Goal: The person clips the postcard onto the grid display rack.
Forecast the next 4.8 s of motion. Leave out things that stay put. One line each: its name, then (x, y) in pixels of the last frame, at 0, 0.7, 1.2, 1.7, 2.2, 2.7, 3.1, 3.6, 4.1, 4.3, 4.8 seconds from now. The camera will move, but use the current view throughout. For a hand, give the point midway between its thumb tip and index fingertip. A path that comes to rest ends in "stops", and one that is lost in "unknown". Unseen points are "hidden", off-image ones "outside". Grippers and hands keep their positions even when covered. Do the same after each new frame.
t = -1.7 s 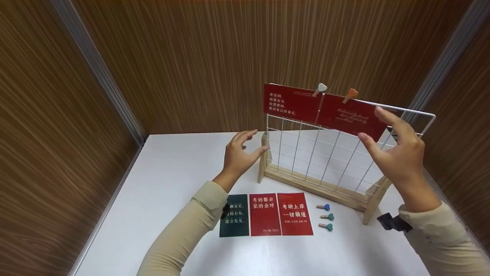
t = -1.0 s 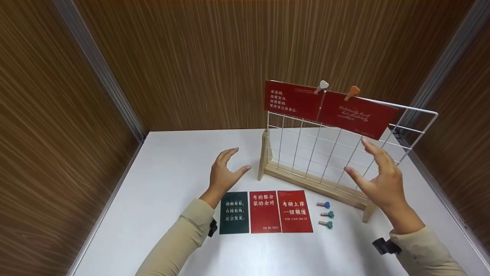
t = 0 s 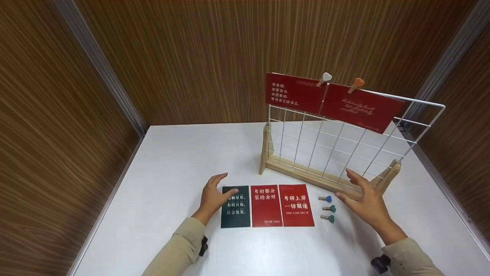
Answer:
teal heart wooden clip: (328, 218) (328, 218) (328, 218) (328, 218) (328, 218) (329, 218) (329, 218) (326, 215) (323, 213) (323, 211) (322, 206)
left hand: (237, 179) (233, 187) stops
right hand: (345, 181) (338, 198) (335, 209) (335, 216) (333, 218) (334, 219) (334, 218) (331, 216) (329, 213) (329, 212) (329, 203)

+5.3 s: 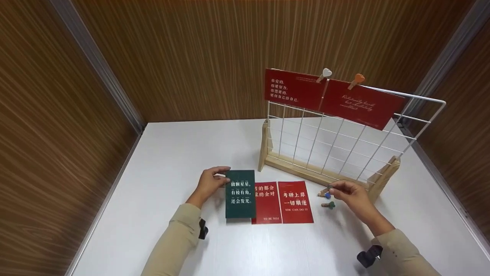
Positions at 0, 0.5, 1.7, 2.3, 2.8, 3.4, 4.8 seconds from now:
dark green postcard: (240, 194) (254, 193) (286, 190) (304, 188) (316, 186) (334, 182) (362, 167)
teal heart wooden clip: (326, 190) (334, 178) (355, 160) (366, 153) (375, 148) (384, 145) (395, 142)
left hand: (234, 172) (248, 170) (282, 166) (301, 163) (315, 160) (332, 156) (356, 142)
right hand: (333, 187) (340, 175) (362, 159) (374, 151) (383, 147) (394, 143) (407, 140)

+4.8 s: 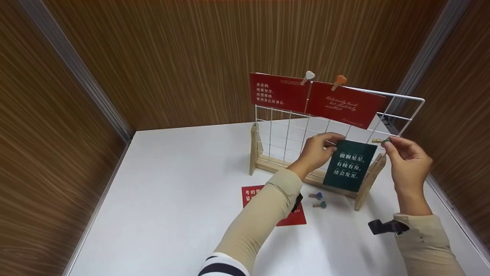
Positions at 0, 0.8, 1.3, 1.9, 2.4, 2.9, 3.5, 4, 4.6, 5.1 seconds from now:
dark green postcard: (350, 166) (353, 162) (355, 160) (355, 157) stops
left hand: (343, 142) (349, 137) (350, 137) (351, 136) (349, 136) (353, 137) (346, 143) (325, 150) (294, 157) (276, 167)
right hand: (391, 138) (390, 137) (390, 135) (385, 134) (385, 134) (386, 136) (386, 143) (377, 154) (351, 167) (339, 177)

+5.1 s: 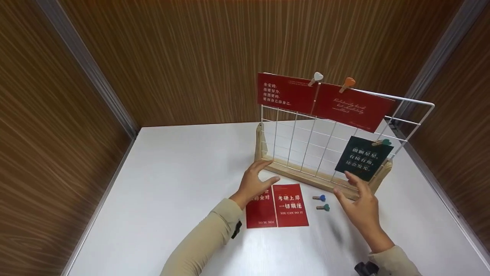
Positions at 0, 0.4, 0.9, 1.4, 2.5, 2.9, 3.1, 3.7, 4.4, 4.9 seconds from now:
red postcard reading TO BE NO.1: (261, 208) (261, 208) (261, 208) (261, 208) (261, 208) (254, 202) (255, 203) stops
left hand: (280, 167) (268, 175) (261, 181) (257, 184) (255, 187) stops
right hand: (344, 179) (334, 187) (329, 196) (328, 203) (328, 207) (327, 207) (327, 208) (327, 208) (324, 203) (321, 201)

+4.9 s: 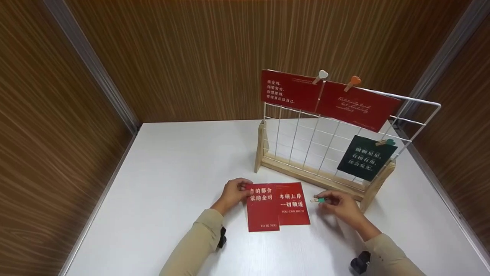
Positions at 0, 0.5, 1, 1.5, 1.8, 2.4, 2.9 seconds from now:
red postcard reading TO BE NO.1: (263, 207) (265, 202) (273, 194) (283, 185) (287, 182) (299, 173) (306, 166)
green heart wooden clip: (318, 200) (316, 195) (316, 183) (317, 172) (320, 168) (327, 155) (332, 147)
left hand: (257, 186) (260, 180) (269, 172) (278, 163) (282, 160) (294, 150) (302, 143)
right hand: (322, 200) (322, 192) (322, 179) (325, 171) (327, 167) (334, 153) (340, 145)

